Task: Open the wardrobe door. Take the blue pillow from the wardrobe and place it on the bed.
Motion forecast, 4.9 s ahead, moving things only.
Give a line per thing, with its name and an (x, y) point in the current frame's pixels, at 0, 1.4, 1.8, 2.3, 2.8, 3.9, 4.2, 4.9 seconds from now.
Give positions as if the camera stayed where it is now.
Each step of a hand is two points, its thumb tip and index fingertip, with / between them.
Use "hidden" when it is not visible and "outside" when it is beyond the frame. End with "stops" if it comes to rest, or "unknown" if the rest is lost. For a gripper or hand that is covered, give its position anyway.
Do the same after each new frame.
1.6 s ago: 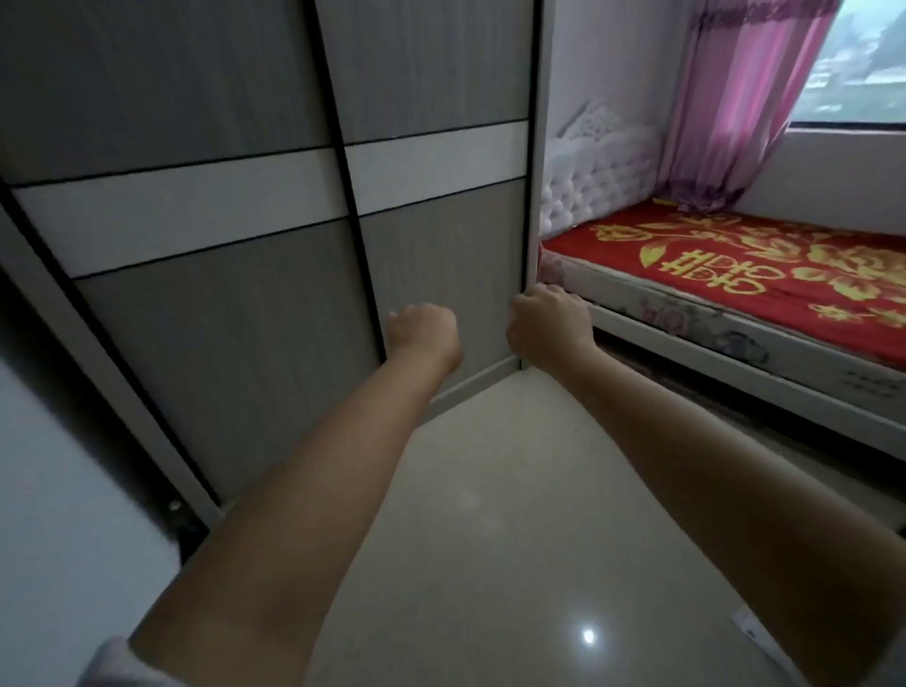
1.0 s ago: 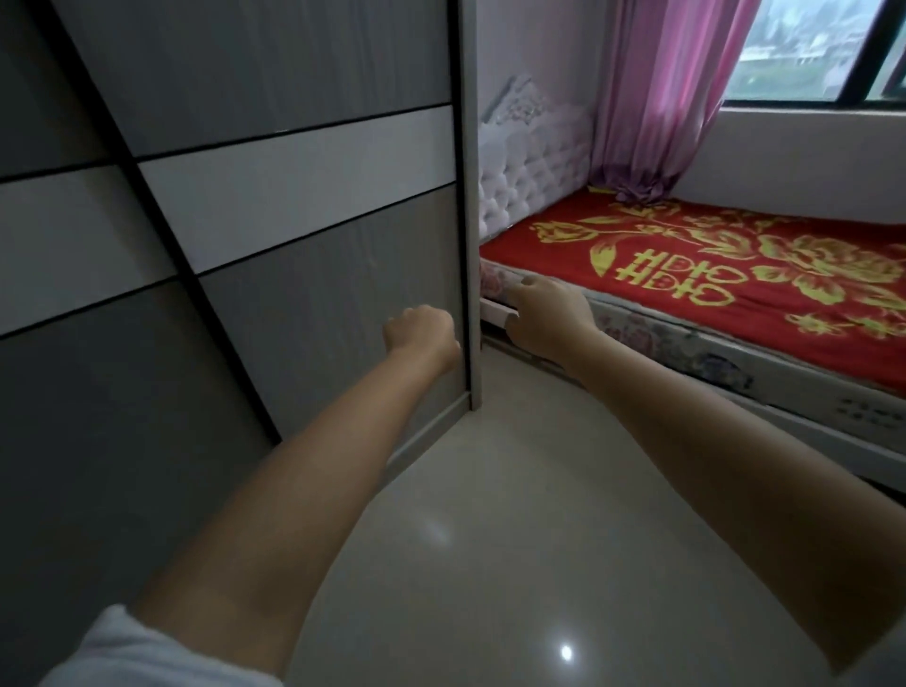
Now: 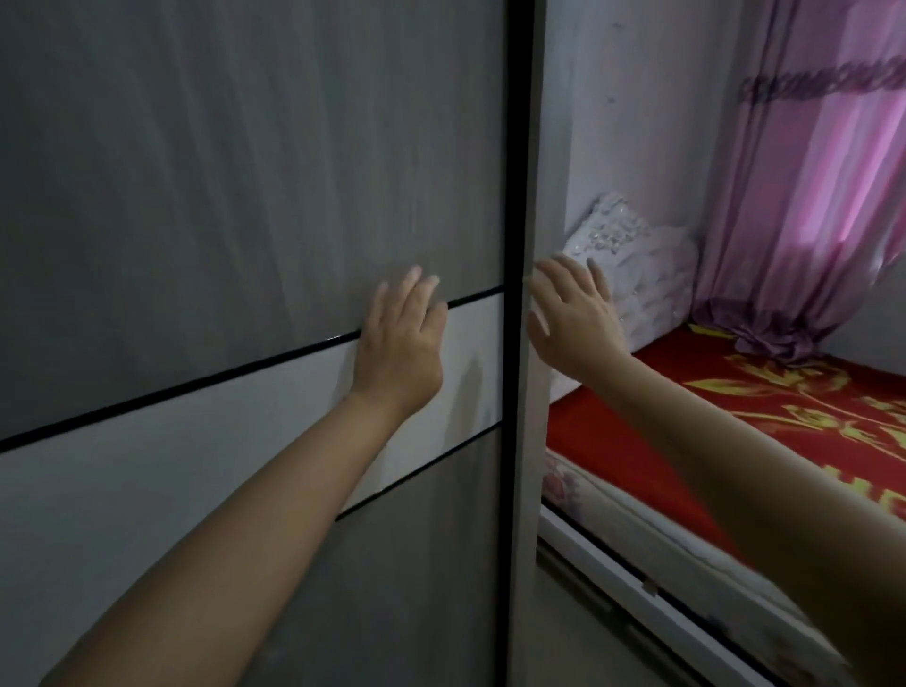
grey sliding wardrobe door with white stripe: (283, 368) (37, 284) outside outside hidden hidden hidden hidden
plain blue pillow: hidden hidden (272, 515) (272, 515) (272, 515) (272, 515) (272, 515) (345, 544)
left hand: (415, 337)/(421, 329) (240, 250)/(197, 174) outside outside unknown
right hand: (538, 317)/(537, 284) (347, 283)/(338, 236) (53, 301)/(93, 206) outside unknown

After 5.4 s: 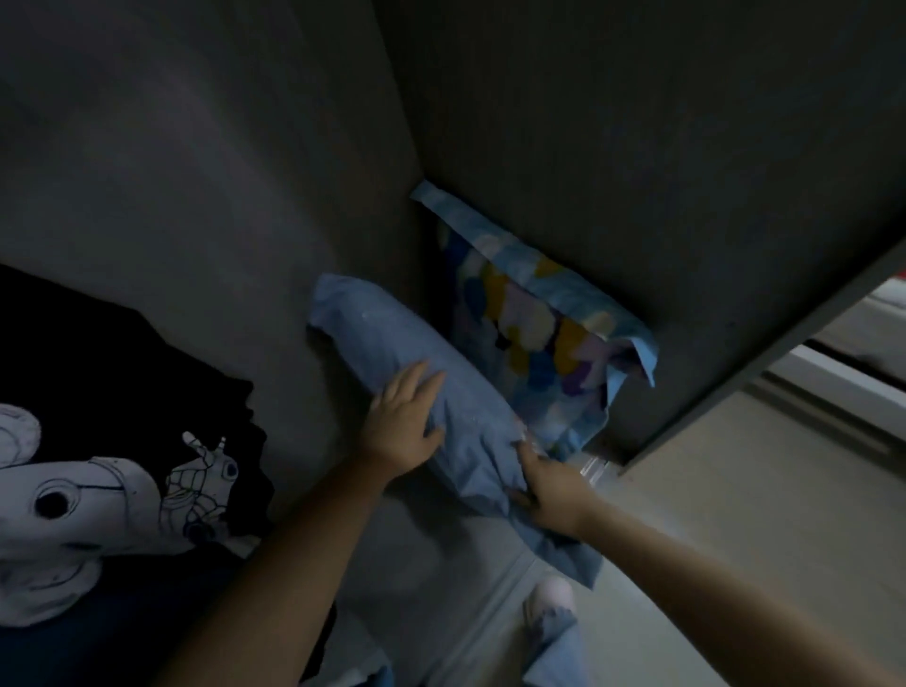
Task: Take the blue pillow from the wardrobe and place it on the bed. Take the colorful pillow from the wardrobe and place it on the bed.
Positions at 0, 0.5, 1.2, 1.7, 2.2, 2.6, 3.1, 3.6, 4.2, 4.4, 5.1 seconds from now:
plain blue pillow: (439, 411) (538, 598) outside outside (891, 182) (891, 182) (891, 168) (881, 107) outside outside outside
left hand: (442, 415)/(435, 360) (628, 657)/(572, 665) outside unknown
right hand: (506, 488)/(513, 432) outside/(745, 645) outside unknown

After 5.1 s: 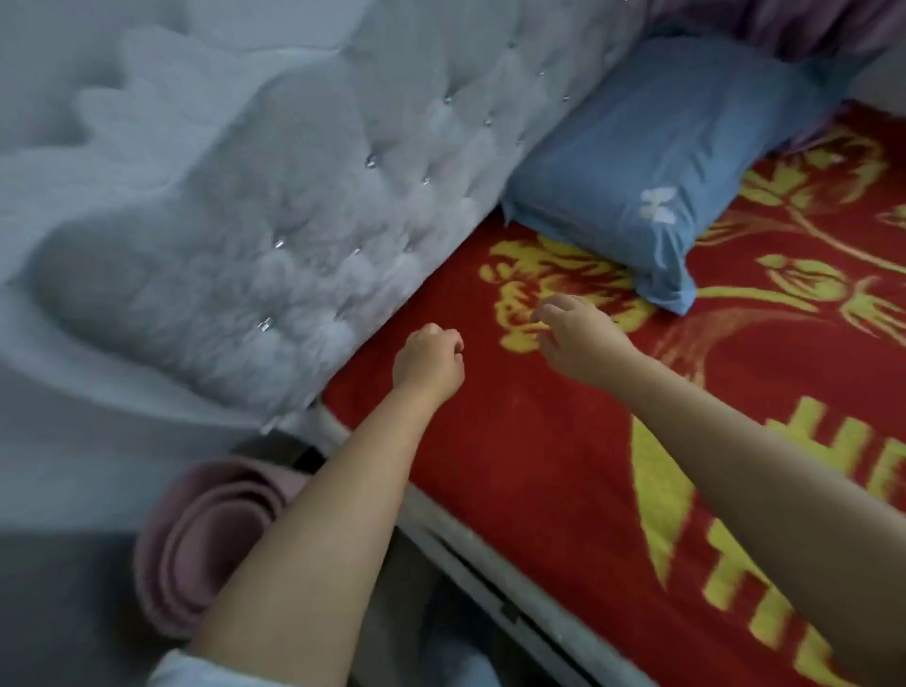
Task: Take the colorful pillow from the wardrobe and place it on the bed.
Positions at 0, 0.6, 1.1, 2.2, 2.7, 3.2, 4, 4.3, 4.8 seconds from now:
left hand: (452, 350)/(455, 345) outside unknown
right hand: (538, 331)/(530, 314) outside outside outside outside outside outside outside outside

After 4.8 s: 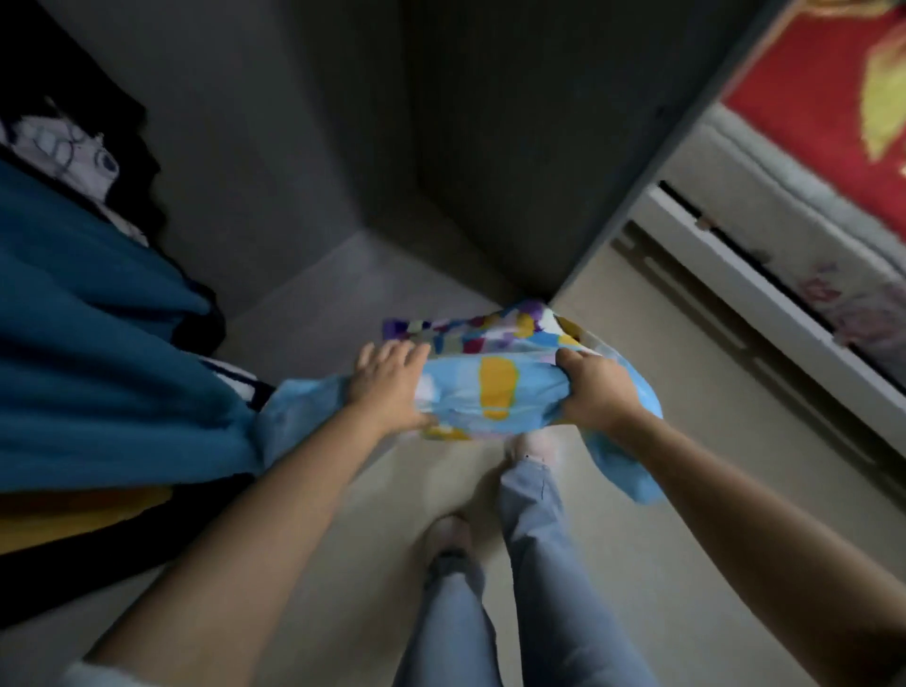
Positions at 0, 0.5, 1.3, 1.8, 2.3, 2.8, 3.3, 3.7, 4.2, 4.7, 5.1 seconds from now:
colorful feather-pattern pillow: (467, 382) (680, 388) outside outside outside outside outside outside outside stops
left hand: (436, 417)/(421, 341) (797, 326)/(795, 312) outside outside outside (678, 1)/outside outside outside (706, 20)/(700, 14) outside outside
right hand: (543, 413)/(553, 374) outside outside outside outside (758, 42)/(792, 58) (783, 30)/(803, 40) (771, 52)/(790, 64) (784, 51)/(793, 55) outside outside

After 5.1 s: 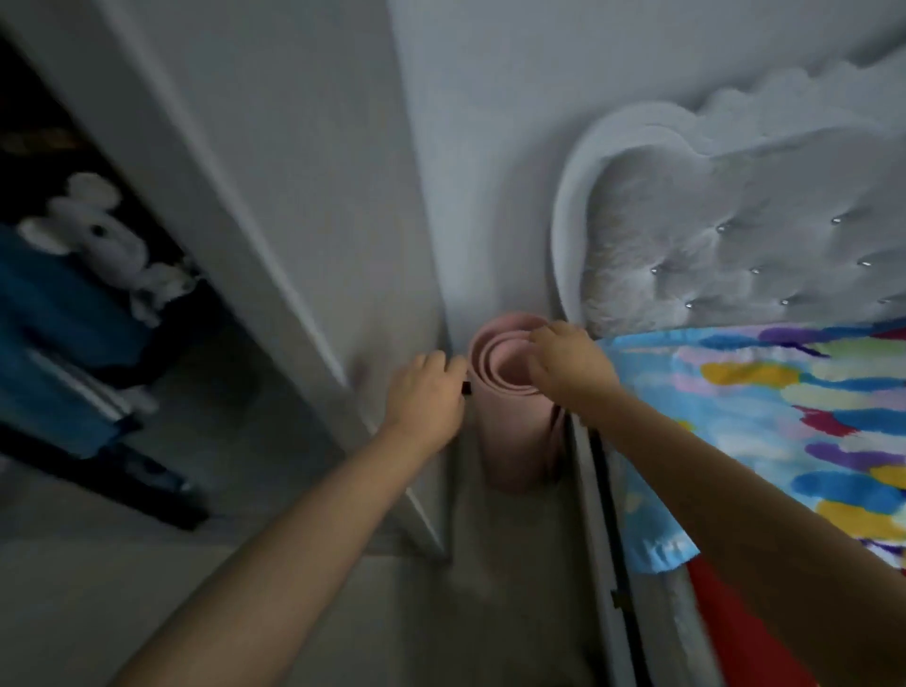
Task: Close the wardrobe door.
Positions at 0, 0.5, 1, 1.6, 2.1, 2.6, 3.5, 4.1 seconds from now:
grey sliding wardrobe door with white stripe: (71, 503) (71, 503) (71, 503) (71, 503) outside outside (160, 135) (184, 127)
left hand: (454, 383)/(450, 367) outside outside outside outside outside outside outside
right hand: (532, 352)/(531, 339) (43, 488)/(59, 442) outside outside outside outside outside outside

